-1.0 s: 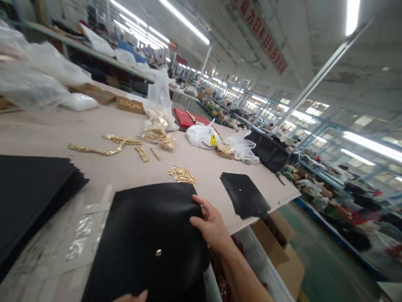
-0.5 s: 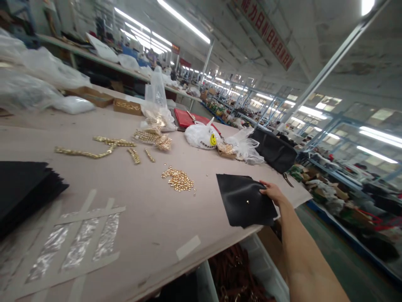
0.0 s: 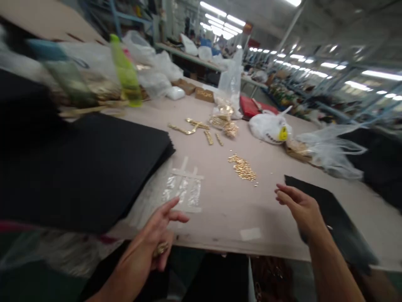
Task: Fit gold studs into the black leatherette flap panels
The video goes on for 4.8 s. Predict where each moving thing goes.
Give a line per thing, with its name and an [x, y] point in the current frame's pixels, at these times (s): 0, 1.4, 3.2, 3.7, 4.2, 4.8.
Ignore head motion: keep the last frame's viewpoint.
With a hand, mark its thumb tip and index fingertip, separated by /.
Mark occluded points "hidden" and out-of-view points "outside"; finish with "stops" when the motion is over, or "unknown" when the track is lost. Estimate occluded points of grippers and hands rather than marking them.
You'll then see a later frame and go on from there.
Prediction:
black leatherette flap panel: [91, 168] [96, 222] hidden hidden [193, 217] [198, 209]
right hand: [274, 194]/[273, 189] [93, 195]/[91, 204] unknown

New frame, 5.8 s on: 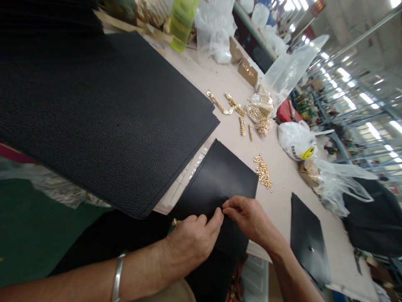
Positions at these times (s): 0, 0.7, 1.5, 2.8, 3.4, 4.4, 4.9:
black leatherette flap panel: [219, 197] [221, 198] [221, 200] [327, 238] [310, 236] stops
handful of gold stud parts: [175, 223] [176, 225] [176, 226] hidden [189, 268] hidden hidden
small gold stud: [222, 210] [225, 215] [224, 217] [318, 231] [311, 234] stops
right hand: [226, 209]/[223, 212] [227, 210]/[226, 215] [225, 207]/[229, 211] [387, 268]/[388, 267] [279, 246]/[274, 231] unknown

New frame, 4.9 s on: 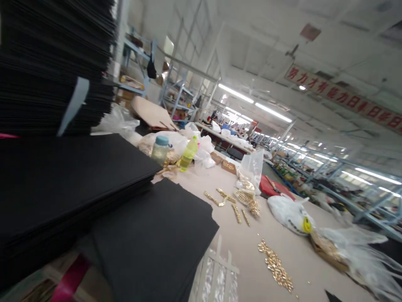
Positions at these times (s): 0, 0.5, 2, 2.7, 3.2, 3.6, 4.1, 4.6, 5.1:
black leatherette flap panel: [154, 243] [154, 243] outside outside outside outside outside outside [237, 301]

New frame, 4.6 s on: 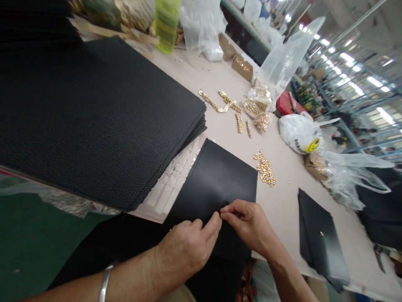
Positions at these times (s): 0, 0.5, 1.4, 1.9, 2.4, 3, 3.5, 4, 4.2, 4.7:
black leatherette flap panel: [217, 200] [217, 200] [207, 201] [348, 229] [328, 237] stops
black leatherette flap panel: [104, 122] [104, 122] [104, 122] [104, 122] [104, 122] [104, 122] [104, 122] [89, 199] [123, 224] [163, 248]
small gold stud: [220, 213] [222, 215] [208, 210] [334, 222] [322, 230] stops
right hand: [224, 214]/[221, 217] [224, 211]/[226, 213] [255, 202]/[255, 185] [390, 256]/[392, 254] [328, 250]/[327, 245] [156, 274]/[148, 283] [135, 140]/[139, 131] [107, 178]/[95, 190] [154, 211]/[145, 212] [171, 252]/[167, 256]

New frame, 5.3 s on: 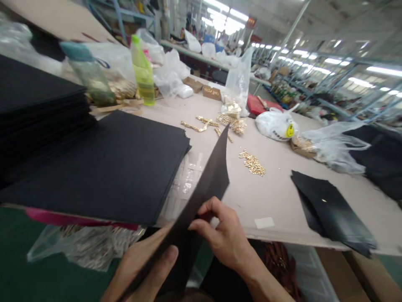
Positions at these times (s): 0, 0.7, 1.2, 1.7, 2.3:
black leatherette flap panel: [192, 214] [214, 191] hidden hidden [211, 194]
left hand: [172, 246]/[177, 231] [199, 219]/[216, 192] unknown

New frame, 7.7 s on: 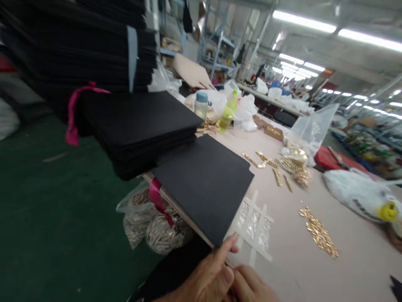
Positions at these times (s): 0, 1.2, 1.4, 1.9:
black leatherette flap panel: [204, 185] [204, 185] [204, 185] [191, 218]
left hand: [228, 271]/[235, 238] [177, 214]/[184, 215] [177, 203]/[179, 211] [173, 218]/[181, 216]

